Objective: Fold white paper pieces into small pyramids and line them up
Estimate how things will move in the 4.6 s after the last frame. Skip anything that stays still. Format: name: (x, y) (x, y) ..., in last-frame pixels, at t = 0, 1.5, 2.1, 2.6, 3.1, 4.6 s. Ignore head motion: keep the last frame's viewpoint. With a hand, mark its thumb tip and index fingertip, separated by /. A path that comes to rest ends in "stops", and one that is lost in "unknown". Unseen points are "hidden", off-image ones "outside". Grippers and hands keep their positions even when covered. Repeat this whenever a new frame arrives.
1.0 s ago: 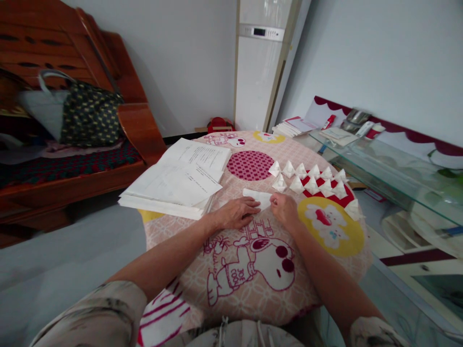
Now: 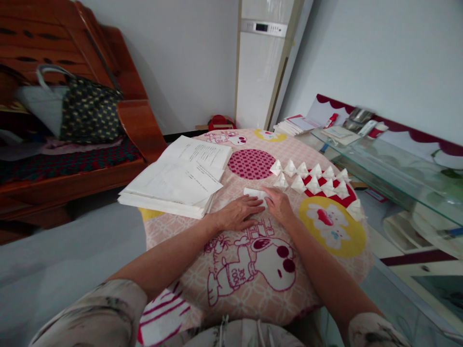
left hand: (258, 224)/(265, 209) (258, 224)/(266, 211) (257, 224)/(263, 212) (258, 216)/(265, 204) (261, 224)/(261, 200) (260, 221)/(259, 202)
right hand: (267, 198)/(258, 188) (265, 201)/(262, 207) (265, 204)/(259, 207) (262, 206)/(258, 209) (262, 206)/(259, 211) (276, 205)/(278, 212)

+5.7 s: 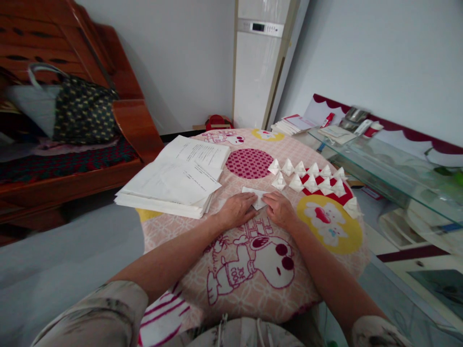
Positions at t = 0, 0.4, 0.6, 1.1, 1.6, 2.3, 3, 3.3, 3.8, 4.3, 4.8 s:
white folded paper piece: (258, 198) (257, 194) (259, 199) (258, 199) (256, 205) (254, 210) (255, 206) (255, 204) (256, 200) stops
left hand: (257, 213)/(259, 200) (254, 205)/(255, 200) (252, 197)/(250, 203) (244, 201)/(248, 199) (240, 199)/(244, 202) (248, 205)/(247, 204) (250, 204)/(250, 202) (252, 202)/(251, 201) (252, 195)/(250, 196) stops
right hand: (268, 207)/(259, 205) (267, 200)/(261, 202) (268, 196)/(265, 196) (267, 202)/(264, 198) (268, 205)/(265, 208) (262, 208)/(261, 208) (264, 205)/(266, 207) (265, 202)/(267, 205) stops

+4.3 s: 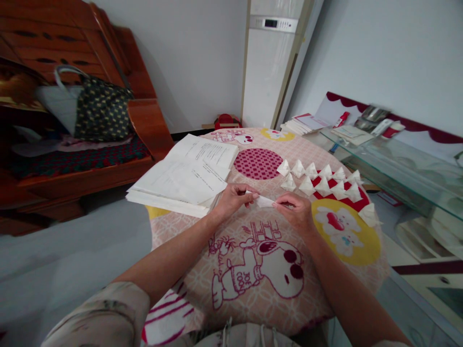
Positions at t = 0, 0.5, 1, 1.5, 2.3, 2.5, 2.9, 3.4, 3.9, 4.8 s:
left hand: (260, 197)/(258, 196) (259, 195)/(256, 198) (260, 194)/(256, 200) (256, 196)/(258, 195) (259, 195)/(257, 198) (259, 196)/(260, 199) (262, 200)/(268, 197) (264, 201)/(267, 200) (261, 200)/(261, 204) (263, 201)/(266, 202)

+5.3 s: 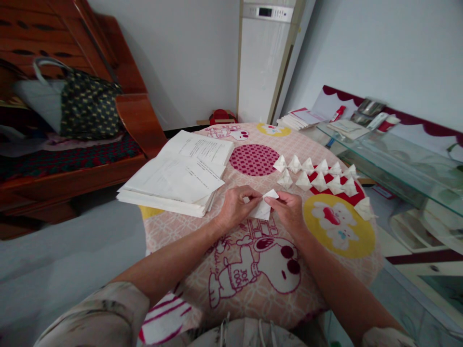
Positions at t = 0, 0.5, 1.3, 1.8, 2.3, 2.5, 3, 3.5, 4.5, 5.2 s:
white folded paper piece: (263, 207) (261, 209) (262, 213) (259, 211) (260, 213) (266, 204) (281, 193) (265, 205) (254, 176) (251, 178)
left hand: (260, 197)/(261, 201) (258, 199)/(259, 203) (260, 204)/(261, 207) (258, 203)/(257, 207) (261, 202)/(258, 206) (258, 201)/(256, 204) (249, 194)/(248, 197) (258, 200)/(258, 203) (258, 176)/(252, 172) (253, 180)/(250, 173)
right hand: (266, 199)/(270, 206) (267, 197)/(270, 201) (266, 203)/(267, 204) (288, 187)/(287, 189) (266, 200)/(269, 206) (275, 193)/(277, 199) (294, 185)/(297, 190) (271, 195)/(273, 199) (264, 178)/(264, 176) (258, 178)/(253, 175)

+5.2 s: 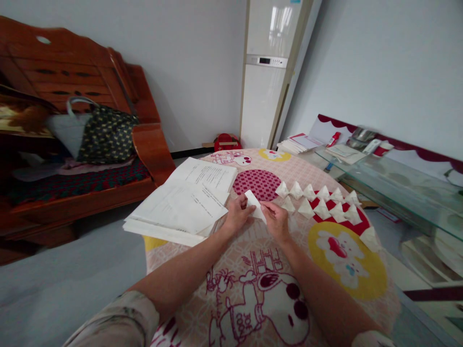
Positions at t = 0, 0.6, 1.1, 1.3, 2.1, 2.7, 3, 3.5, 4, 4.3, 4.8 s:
white folded paper piece: (255, 206) (259, 212) (260, 215) (260, 215) (262, 217) (262, 219) (263, 221) stops
left hand: (257, 208)/(254, 201) (260, 211)/(258, 202) (259, 212)/(260, 206) (258, 214)/(262, 207) (260, 206)/(263, 206) (263, 208)/(259, 215) (265, 212)/(259, 218) (266, 212)/(261, 214) (266, 214)/(262, 214) (264, 209)/(260, 213) (263, 208)/(259, 213)
right hand: (262, 207)/(257, 203) (262, 207)/(262, 210) (261, 210)/(264, 209) (264, 210)/(263, 211) (266, 211)/(265, 210) (265, 211)/(266, 213) (266, 207)/(266, 214) (266, 207)/(268, 214) (263, 208)/(265, 214) (265, 210)/(269, 215) (261, 213)/(263, 215)

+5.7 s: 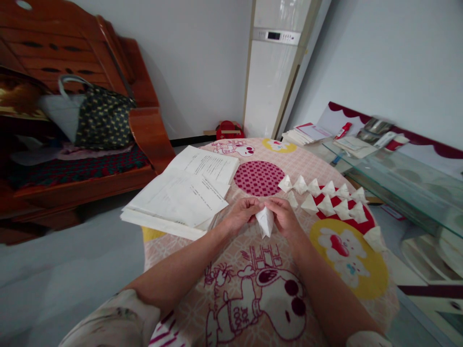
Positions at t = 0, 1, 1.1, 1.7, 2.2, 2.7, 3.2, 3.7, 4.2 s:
white folded paper piece: (265, 221) (262, 202) (264, 203) (259, 205) (260, 211) (260, 213) stops
left hand: (267, 205)/(258, 214) (247, 195)/(256, 193) (253, 207)/(263, 192) (259, 199)/(262, 196) (263, 204)/(264, 197) (266, 209)/(265, 199) (267, 208)/(265, 202) (264, 207)/(260, 210) (262, 202)/(261, 205)
right hand: (264, 203)/(266, 210) (274, 199)/(274, 198) (273, 199)/(273, 197) (269, 203)/(267, 202) (271, 203)/(268, 205) (268, 204)/(267, 207) (265, 204)/(267, 209) (264, 205)/(267, 209) (262, 207)/(269, 210)

